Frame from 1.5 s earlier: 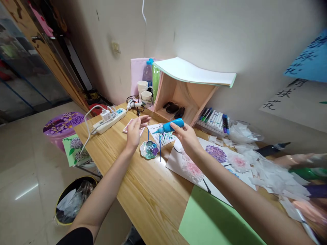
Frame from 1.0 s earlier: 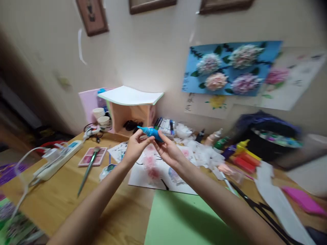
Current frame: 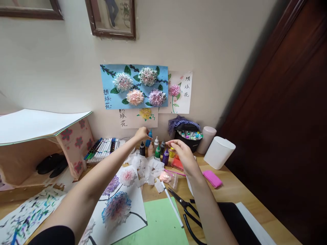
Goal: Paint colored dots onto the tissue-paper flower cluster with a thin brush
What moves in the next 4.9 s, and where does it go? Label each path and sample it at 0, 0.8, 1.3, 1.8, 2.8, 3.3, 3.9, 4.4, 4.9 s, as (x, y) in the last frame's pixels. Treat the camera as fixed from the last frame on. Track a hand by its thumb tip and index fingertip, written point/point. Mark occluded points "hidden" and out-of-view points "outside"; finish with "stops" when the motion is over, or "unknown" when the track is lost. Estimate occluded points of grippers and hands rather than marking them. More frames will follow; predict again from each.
blue paint squeeze bottle: (149, 139) (151, 147) stops
white paint squeeze bottle: (156, 143) (156, 143) (157, 142) (155, 128) outside outside outside stops
left hand: (153, 134)/(151, 132) (156, 137)/(156, 135) (161, 136)/(160, 133) (153, 122)/(153, 123) outside outside outside outside outside

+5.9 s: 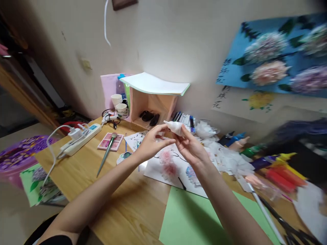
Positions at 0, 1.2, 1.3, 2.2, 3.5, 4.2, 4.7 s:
white paint squeeze bottle: (175, 127) (274, 122) (261, 127) hidden hidden hidden hidden
flower-shaped paint palette: (124, 159) (124, 159) (124, 159) (124, 159) (129, 162) (168, 158) (171, 166)
thin blue paintbrush: hidden hidden hidden hidden (137, 151) (232, 147) (208, 157)
left hand: (175, 141)/(173, 128) (283, 121)/(275, 116) (273, 119)/(266, 115) (252, 99)/(250, 107) (123, 158)/(121, 156) (164, 153)/(157, 153) (167, 160)/(165, 157)
right hand: (182, 123)/(179, 124) (267, 123)/(270, 119) (260, 124)/(259, 121) (266, 133)/(259, 126) (136, 164)/(143, 168) (231, 145)/(233, 144) (210, 160)/(205, 154)

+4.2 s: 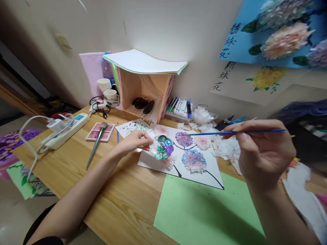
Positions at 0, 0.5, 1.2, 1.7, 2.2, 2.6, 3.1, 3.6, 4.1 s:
flower-shaped paint palette: (161, 148) (165, 152) (166, 155) (166, 154) (166, 153) stops
thin blue paintbrush: (235, 133) (205, 145) (199, 150) (201, 150) (199, 151) (199, 149) (196, 150) stops
left hand: (157, 143)/(150, 143) (161, 150)/(158, 146) (162, 154)/(160, 152) (161, 153)/(159, 151) (162, 152)/(159, 150) (161, 152)/(159, 150) stops
right hand: (234, 131)/(237, 129) (207, 148)/(202, 142) (201, 152)/(193, 151) (201, 152)/(194, 150) (200, 152)/(193, 150) (200, 152)/(192, 150) (197, 152)/(191, 151) (197, 152)/(189, 151) (196, 152)/(188, 152)

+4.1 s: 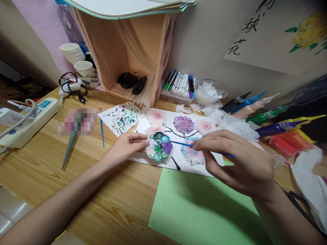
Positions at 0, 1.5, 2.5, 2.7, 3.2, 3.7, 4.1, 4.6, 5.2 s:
thin blue paintbrush: (200, 148) (197, 148) (198, 147) (198, 148) (197, 148) (199, 143) (196, 146) (198, 144) (199, 141)

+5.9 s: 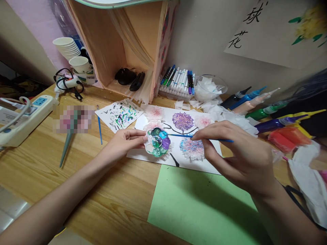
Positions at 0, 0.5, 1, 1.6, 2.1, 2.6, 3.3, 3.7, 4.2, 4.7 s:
flower-shaped paint palette: (157, 142) (158, 142) (158, 143) (158, 143) (160, 141) (196, 126) (192, 124) (192, 125) (191, 124) (194, 127)
thin blue paintbrush: (198, 137) (205, 133) (215, 135) (210, 130) (235, 148) (251, 159) (250, 165) (249, 166) (255, 173) (256, 173)
left hand: (153, 138)/(149, 136) (153, 138)/(149, 136) (153, 139)/(150, 137) (153, 139)/(150, 137) (154, 138)/(150, 135) (189, 121)/(183, 118) (185, 119)/(180, 118) (186, 121)/(180, 119) (184, 118)/(179, 117) (188, 122)/(182, 119)
right hand: (202, 143)/(194, 142) (210, 138)/(204, 136) (220, 138)/(213, 138) (219, 133)/(212, 132) unknown

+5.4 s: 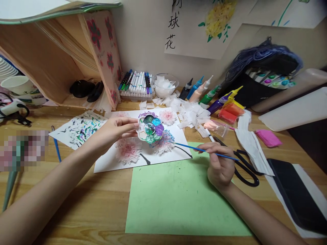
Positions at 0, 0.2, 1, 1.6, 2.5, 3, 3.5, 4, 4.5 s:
flower-shaped paint palette: (150, 129) (151, 131) (153, 139) (142, 117) stops
thin blue paintbrush: (204, 151) (209, 148) (204, 150) (204, 150) (194, 156) (191, 143) (190, 126) (182, 126) (194, 120)
left hand: (144, 126)/(141, 124) (146, 128)/(143, 125) (151, 134)/(148, 131) (130, 114)/(129, 115) (133, 116)/(133, 116) (131, 115)/(131, 115) (129, 114)/(130, 114) (128, 115)/(128, 114) (132, 116)/(131, 114)
right hand: (212, 152)/(209, 152) (219, 152)/(218, 152) (216, 156)/(212, 153) (212, 152)/(205, 151) (200, 161)/(193, 157) (199, 144)/(190, 143) (196, 122)/(186, 127) (185, 123)/(178, 129) (201, 115)/(191, 121)

